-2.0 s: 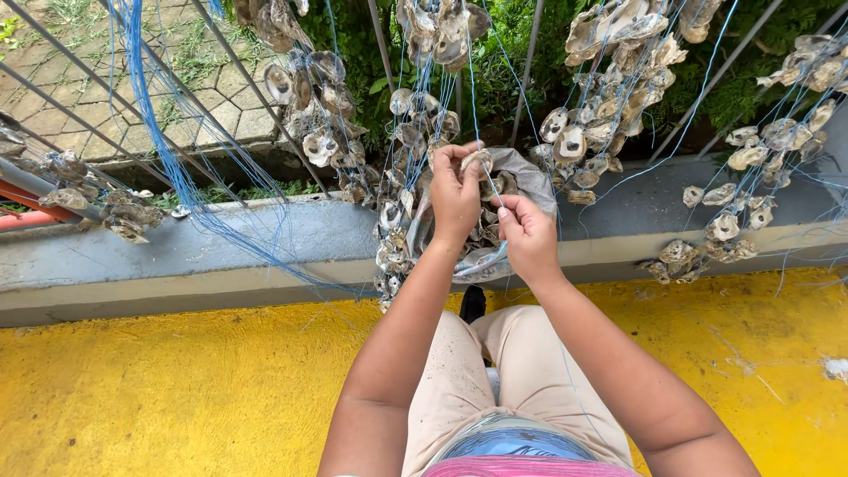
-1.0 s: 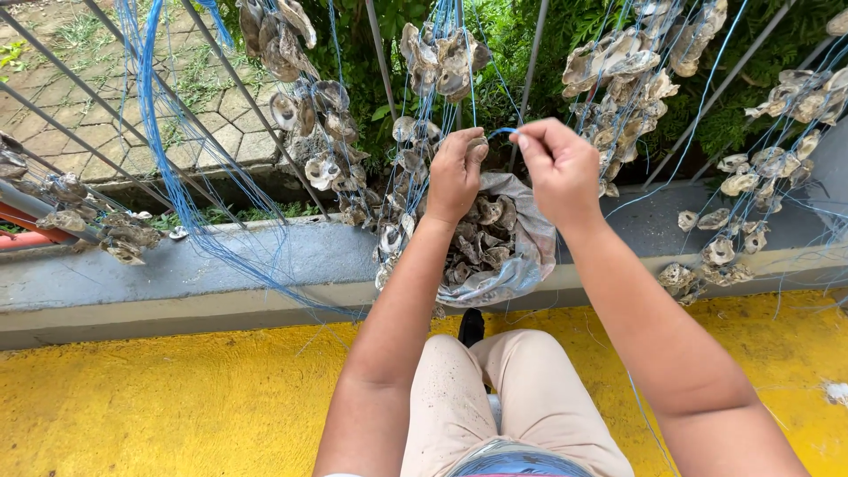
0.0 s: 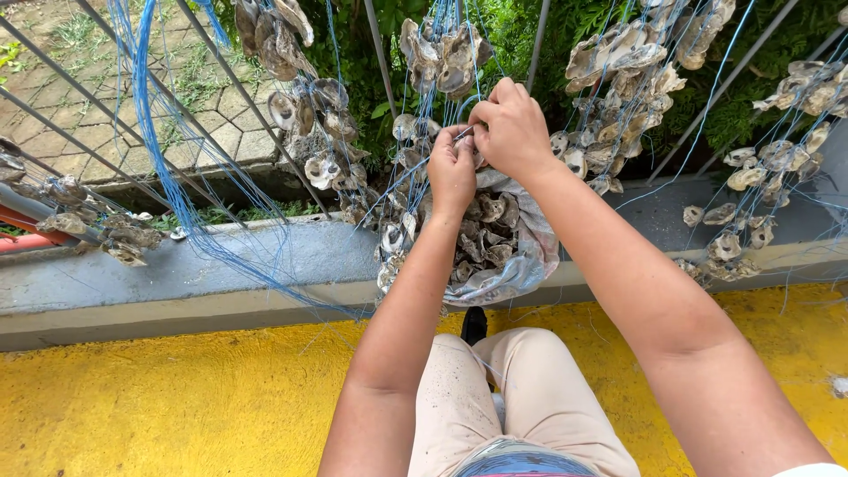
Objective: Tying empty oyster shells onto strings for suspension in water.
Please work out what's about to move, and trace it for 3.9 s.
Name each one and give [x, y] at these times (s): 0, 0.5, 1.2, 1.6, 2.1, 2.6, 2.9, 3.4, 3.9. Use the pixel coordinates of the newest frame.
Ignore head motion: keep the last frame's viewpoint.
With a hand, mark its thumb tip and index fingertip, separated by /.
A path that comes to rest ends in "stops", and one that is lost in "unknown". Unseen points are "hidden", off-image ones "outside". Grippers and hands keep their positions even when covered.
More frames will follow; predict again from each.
round white oyster shell: [468, 142] [452, 145] [464, 150] [468, 154] [470, 146] [484, 145] [485, 148] [483, 152] [491, 152]
blue string: [466, 109] [501, 245] [496, 150] [474, 165] [468, 131] [494, 136] [489, 151] [482, 133] [486, 128]
left hand: [468, 135]/[467, 124] [449, 139]/[430, 117] [461, 138]/[462, 134] [463, 138]/[464, 133] [465, 133]/[467, 130] [482, 138]/[487, 126] [478, 139]/[484, 133] [476, 130]/[482, 140] [487, 132]/[492, 140]
right hand: [477, 128]/[477, 126] [531, 368]/[539, 364] [523, 225]/[481, 204] [479, 166]/[481, 152] [479, 197]/[471, 191] [545, 138]/[539, 155] [513, 171]/[508, 190] [490, 191]/[492, 203] [490, 198]/[495, 208]

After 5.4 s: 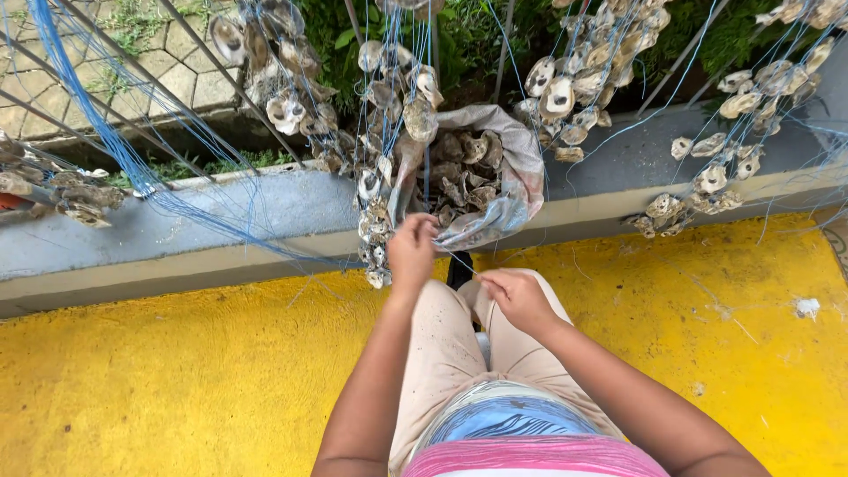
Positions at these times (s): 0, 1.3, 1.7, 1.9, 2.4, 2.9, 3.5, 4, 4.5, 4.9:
blue string: [453, 258] [535, 273] [470, 255] [476, 261] [491, 268] [486, 274] [547, 256] [547, 260] [514, 262] [505, 256]
small pale oyster shell: hidden hidden hidden hidden hidden hidden [468, 211] [440, 214] hidden hidden
left hand: [432, 225]/[437, 219] [381, 271]/[390, 266] [421, 243]/[433, 232] [426, 232]/[435, 223] [461, 211]/[465, 206] [446, 215]/[446, 214] [471, 216]/[474, 196] [443, 214]/[448, 199] [454, 198]/[460, 175] [488, 207]/[493, 197]
right hand: [487, 284]/[480, 277] [705, 289]/[689, 289] [500, 255]/[503, 256] [505, 259]/[508, 261] [510, 276]/[510, 278] [510, 269]/[508, 270] [546, 225]/[542, 217] [550, 228]/[545, 225] [530, 258]/[529, 258] [529, 254]/[523, 252]

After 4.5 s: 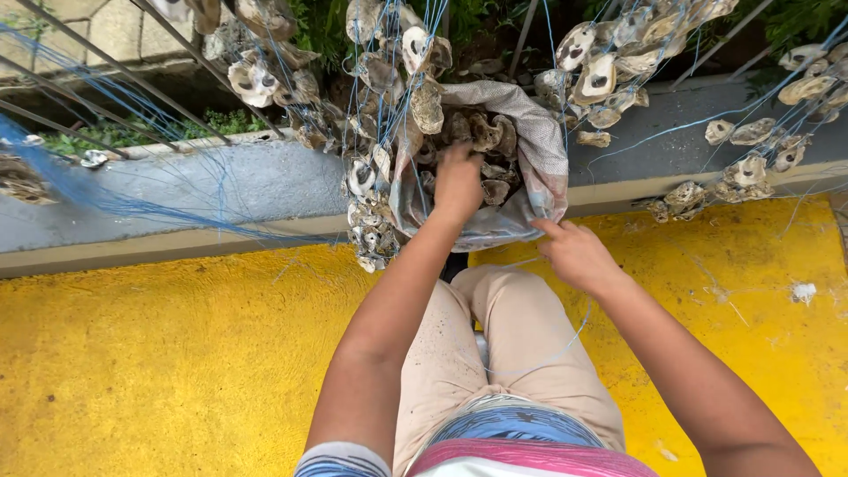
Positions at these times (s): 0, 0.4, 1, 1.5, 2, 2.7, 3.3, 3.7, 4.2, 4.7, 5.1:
blue string: [530, 261] [520, 254] [510, 258] [515, 256] [535, 248] [545, 214] [534, 226] [468, 231] [478, 252] [602, 288] [472, 240]
gray-white oyster shell: hidden hidden hidden hidden [492, 149] [493, 214] [502, 223] [500, 241] [488, 273] [494, 276] [498, 278]
left hand: [465, 181]/[473, 153] [501, 188]/[507, 175] [465, 185]/[462, 184] [487, 189]/[488, 178] [484, 158]/[486, 136] [498, 221]/[494, 201] [506, 232]/[510, 222] [502, 238]/[506, 230] [497, 264]/[499, 249] [412, 248]/[413, 237] [485, 291]/[491, 274]
right hand: [549, 259]/[548, 258] [548, 255]/[540, 251] [546, 257]/[535, 251] [544, 256]/[534, 249] [557, 249]/[552, 241] [564, 218]/[560, 211] [549, 227]/[542, 219] [519, 256]/[516, 219] [504, 267]/[496, 257] [764, 273]/[744, 277] [524, 285]/[515, 272]

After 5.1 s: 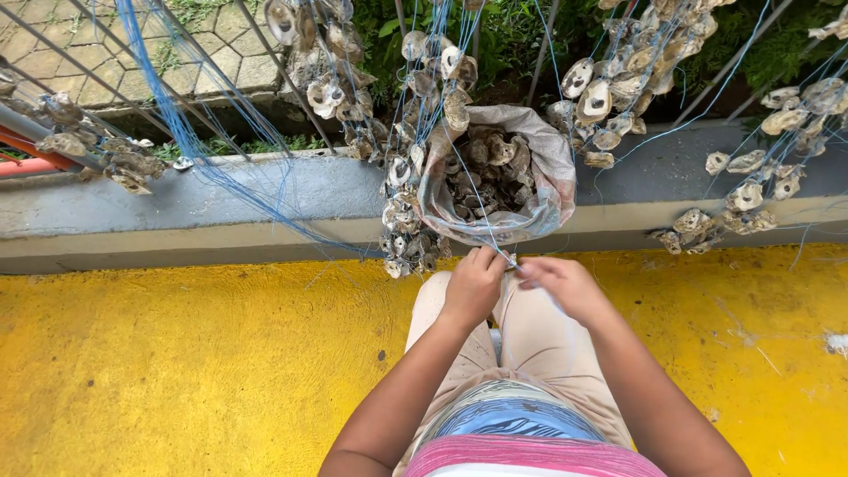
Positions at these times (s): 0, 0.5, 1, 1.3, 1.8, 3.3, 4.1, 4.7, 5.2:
blue string: [488, 228] [490, 229] [550, 232] [509, 247] [485, 183] [496, 150] [485, 168] [501, 224] [491, 235]
gray-white oyster shell: [509, 260] [508, 255] [484, 214] [490, 214] [488, 220] [495, 197] [499, 189] [477, 187] [471, 196]
left hand: [497, 271]/[503, 255] [496, 271]/[503, 250] [471, 223]/[481, 208] [475, 226]/[486, 210] [484, 220]/[480, 196] [493, 184]/[498, 199] [494, 176]/[495, 184] [470, 176]/[474, 188] [465, 182]/[464, 189]
right hand: [533, 272]/[525, 263] [503, 271]/[504, 278] [579, 297]/[591, 280] [728, 239]/[841, 233] [510, 246]/[507, 240] [506, 143]/[504, 140] [500, 164]/[499, 154] [545, 308]/[536, 317] [650, 301]/[668, 331]

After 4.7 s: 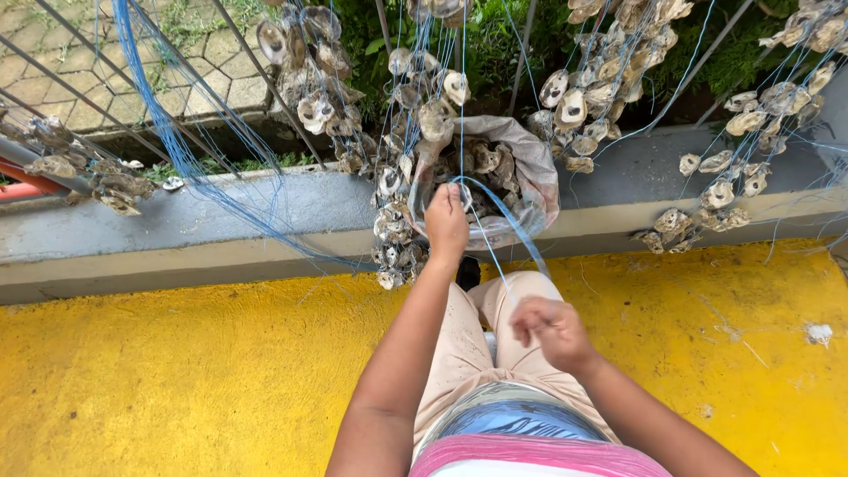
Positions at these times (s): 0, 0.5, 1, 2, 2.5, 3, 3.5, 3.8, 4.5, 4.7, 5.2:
blue string: [488, 232] [479, 243] [471, 192] [507, 208] [494, 178] [505, 209] [479, 191] [485, 245] [525, 286] [486, 266] [514, 264]
gray-white oyster shell: [462, 197] [458, 206] [471, 209] [501, 210] [497, 203] [488, 207] [472, 210] [462, 211] hidden hidden hidden
left hand: [456, 188]/[460, 199] [450, 193]/[451, 200] [464, 193]/[463, 196] [495, 215]/[495, 197] [501, 186]/[499, 204] [490, 197]/[501, 204] [484, 202]/[488, 215] [467, 201]/[465, 202] [435, 263]/[437, 263] [422, 256]/[424, 257] [462, 278]/[469, 279]
right hand: [534, 310]/[527, 319] [635, 301]/[654, 328] [478, 220]/[486, 217] [522, 235]/[516, 249] [511, 233]/[508, 248] [544, 213]/[538, 230] [485, 245]/[487, 253] [495, 259]/[496, 262] [624, 319]/[617, 317] [662, 318]/[652, 303] [594, 236]/[571, 229]

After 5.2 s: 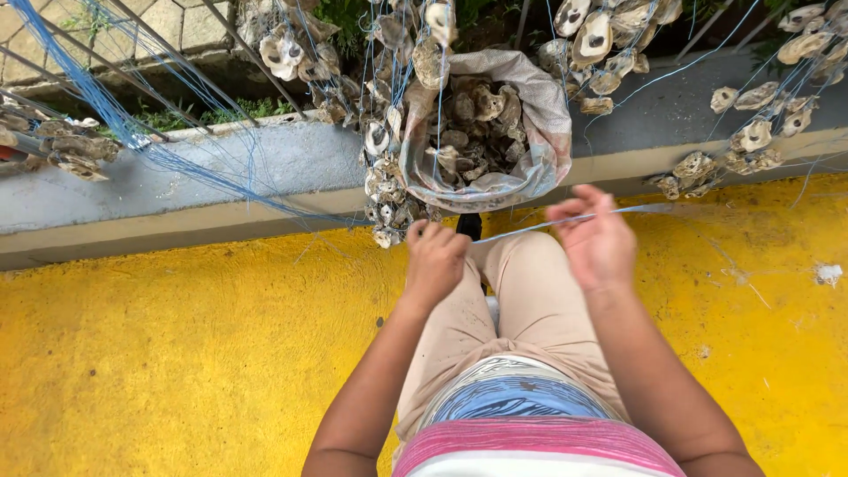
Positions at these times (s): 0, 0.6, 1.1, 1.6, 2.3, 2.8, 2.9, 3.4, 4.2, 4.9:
blue string: [517, 232] [622, 276] [593, 276] [552, 271] [512, 163] [490, 220] [487, 218] [490, 202] [482, 222] [457, 185]
elongated white oyster shell: hidden hidden hidden [486, 135] [457, 215] [444, 233] [449, 229] [462, 225] [485, 237] [470, 231]
left hand: [460, 249]/[467, 250] [433, 180]/[447, 167] [463, 159]/[458, 157] [483, 148]/[475, 123] [460, 210]/[471, 187] [441, 231]/[453, 209] [454, 229]/[456, 206] [469, 226]/[464, 201] [487, 229]/[487, 219] [465, 235]/[468, 218]
right hand: [607, 198]/[581, 191] [725, 213]/[705, 189] [659, 228]/[656, 211] [619, 212]/[611, 208] [526, 197]/[518, 175] [513, 218]/[510, 210] [508, 216]/[506, 209] [511, 203]/[505, 197] [503, 231]/[495, 222] [517, 236]/[524, 208]

